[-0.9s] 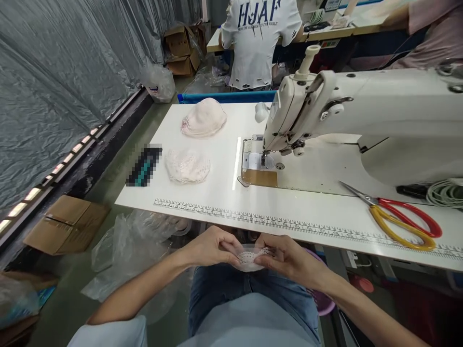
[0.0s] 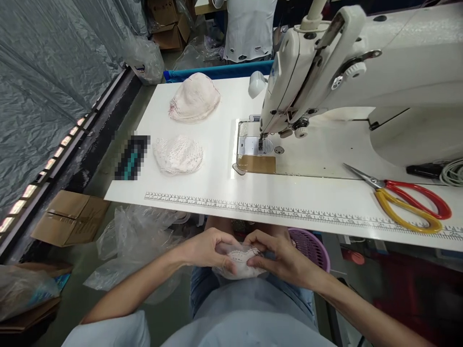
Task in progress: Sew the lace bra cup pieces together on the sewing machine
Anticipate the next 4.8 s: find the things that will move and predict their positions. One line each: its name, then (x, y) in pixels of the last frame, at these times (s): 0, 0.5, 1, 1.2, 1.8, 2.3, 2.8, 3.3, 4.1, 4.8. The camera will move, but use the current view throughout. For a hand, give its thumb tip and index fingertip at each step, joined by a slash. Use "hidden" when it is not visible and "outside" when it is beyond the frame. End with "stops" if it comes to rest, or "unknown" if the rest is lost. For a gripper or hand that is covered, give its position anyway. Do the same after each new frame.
pale pink lace and mesh bra cup: (241, 261) (242, 259) (241, 255) (242, 246) (238, 253) (239, 254) (243, 253) (242, 253) (235, 254) (235, 248)
left hand: (241, 268)/(240, 261) (243, 260)/(238, 261) (245, 249)/(236, 255) (241, 250)/(239, 248) (235, 256)/(240, 254) (232, 256)/(237, 252) (229, 262)/(236, 255) (222, 258)/(240, 249) (227, 259)/(233, 254) (230, 265)/(231, 254)
right hand: (248, 258)/(246, 251) (249, 256)/(247, 261) (248, 248)/(250, 254) (252, 244)/(253, 251) (246, 257)/(246, 258) (247, 258)/(246, 254) (253, 253)/(256, 255) (252, 255)/(253, 256) (242, 251)/(255, 257) (243, 252)/(254, 253)

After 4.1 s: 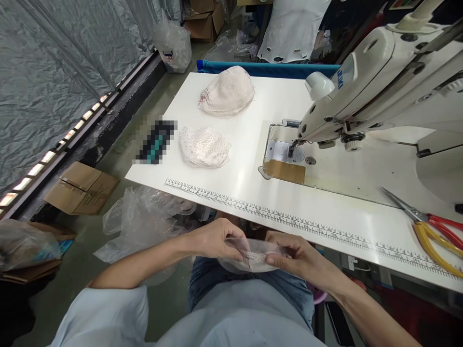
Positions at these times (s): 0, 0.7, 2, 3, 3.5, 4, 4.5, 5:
left hand: (245, 261)/(251, 257) (250, 268)/(249, 257) (252, 263)/(244, 257) (257, 263)/(252, 258) (253, 255)/(251, 259) (244, 259)/(250, 257) (240, 268)/(249, 263) (242, 275)/(252, 264)
right hand: (265, 257)/(274, 265) (265, 258)/(273, 260) (264, 254)/(267, 260) (263, 253)/(262, 250) (267, 250)/(265, 256) (271, 251)/(270, 258) (272, 254)/(272, 259) (272, 257)/(274, 263)

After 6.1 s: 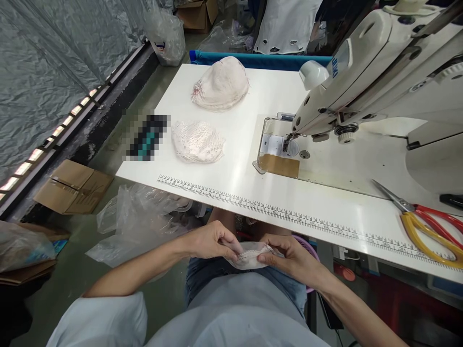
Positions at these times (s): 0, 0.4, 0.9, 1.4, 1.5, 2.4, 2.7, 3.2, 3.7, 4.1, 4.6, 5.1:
left hand: (240, 261)/(246, 257) (252, 267)/(250, 261) (250, 255)/(245, 256) (250, 257)/(245, 258) (248, 258)/(245, 259) (248, 261)/(246, 260) (250, 258)/(247, 254) (253, 260)/(251, 255) (252, 258)/(250, 257) (253, 259)/(250, 256) (252, 261)/(250, 255) (246, 262)/(246, 259)
right hand: (257, 256)/(258, 259) (253, 260)/(255, 261) (255, 254)/(260, 261) (260, 250)/(264, 247) (261, 250)/(264, 249) (259, 249)/(265, 255) (260, 247)/(262, 246) (262, 249)/(261, 244) (253, 255)/(259, 262) (255, 259)/(256, 261) (252, 258)/(254, 261) (256, 256)/(259, 262)

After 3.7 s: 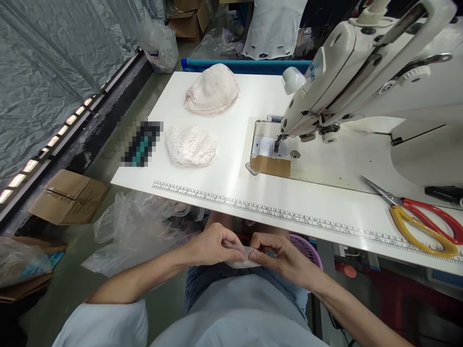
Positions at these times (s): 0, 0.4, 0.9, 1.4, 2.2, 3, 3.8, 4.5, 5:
pale pink lace and mesh bra cup: (243, 257) (244, 257) (242, 256) (242, 259) (242, 259) (241, 256) (239, 249) (219, 232) (199, 118)
left hand: (248, 259)/(246, 258) (248, 261)/(246, 258) (247, 262)/(245, 257) (241, 263)/(242, 260) (246, 262)/(244, 262) (247, 259)/(241, 262) (236, 255)/(239, 251) (208, 227)/(214, 220) (171, 121)/(187, 111)
right hand: (248, 256)/(254, 262) (250, 260)/(252, 262) (248, 259)/(250, 262) (250, 256)/(254, 263) (247, 259)/(252, 263) (249, 253)/(252, 258) (245, 244)/(244, 253) (217, 212)/(222, 221) (213, 62)/(220, 79)

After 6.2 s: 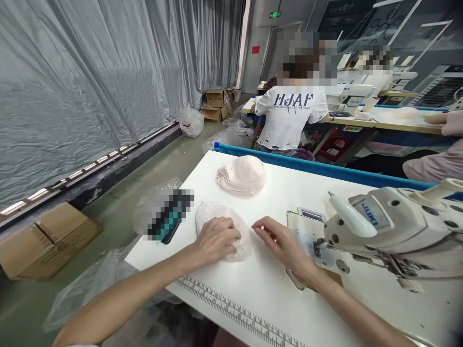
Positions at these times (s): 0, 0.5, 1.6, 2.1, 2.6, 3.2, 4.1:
pale lace cup piece: hidden (222, 228) (178, 204) (223, 279) (303, 302) (304, 298) (291, 288)
pale lace cup piece: hidden (240, 236) (250, 217) hidden (385, 329) (402, 337) outside
left hand: (238, 245)/(241, 240) (239, 234)/(243, 236) (168, 197)/(173, 192) (254, 278)/(253, 263) (302, 339)/(333, 335) (324, 326)/(342, 315) outside
right hand: (256, 229)/(254, 232) (247, 244)/(258, 252) (278, 222)/(272, 226) unknown

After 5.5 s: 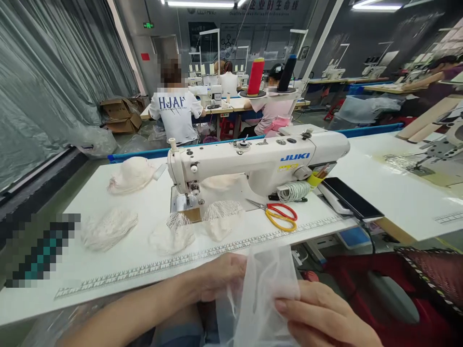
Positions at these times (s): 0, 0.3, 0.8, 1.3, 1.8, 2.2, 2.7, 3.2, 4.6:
sheer white mesh fabric: (259, 294) (229, 288) (196, 267) (188, 274) (177, 279) (178, 294) (188, 291) (191, 294) (225, 210)
left hand: (255, 259)/(261, 275) (214, 245)/(213, 248) (193, 251)/(193, 259) (189, 249)/(192, 255) (180, 255)/(188, 260) (170, 276)/(179, 285) (189, 272)/(195, 274) (190, 271)/(195, 277) (219, 221)/(224, 213)
right hand: (294, 330)/(277, 328) (274, 312)/(258, 307) (209, 241)/(210, 249) (199, 247)/(199, 251) (207, 252)/(205, 252) (199, 262)/(207, 273) (191, 288)/(196, 268) (197, 259)/(204, 270) (245, 195)/(248, 199)

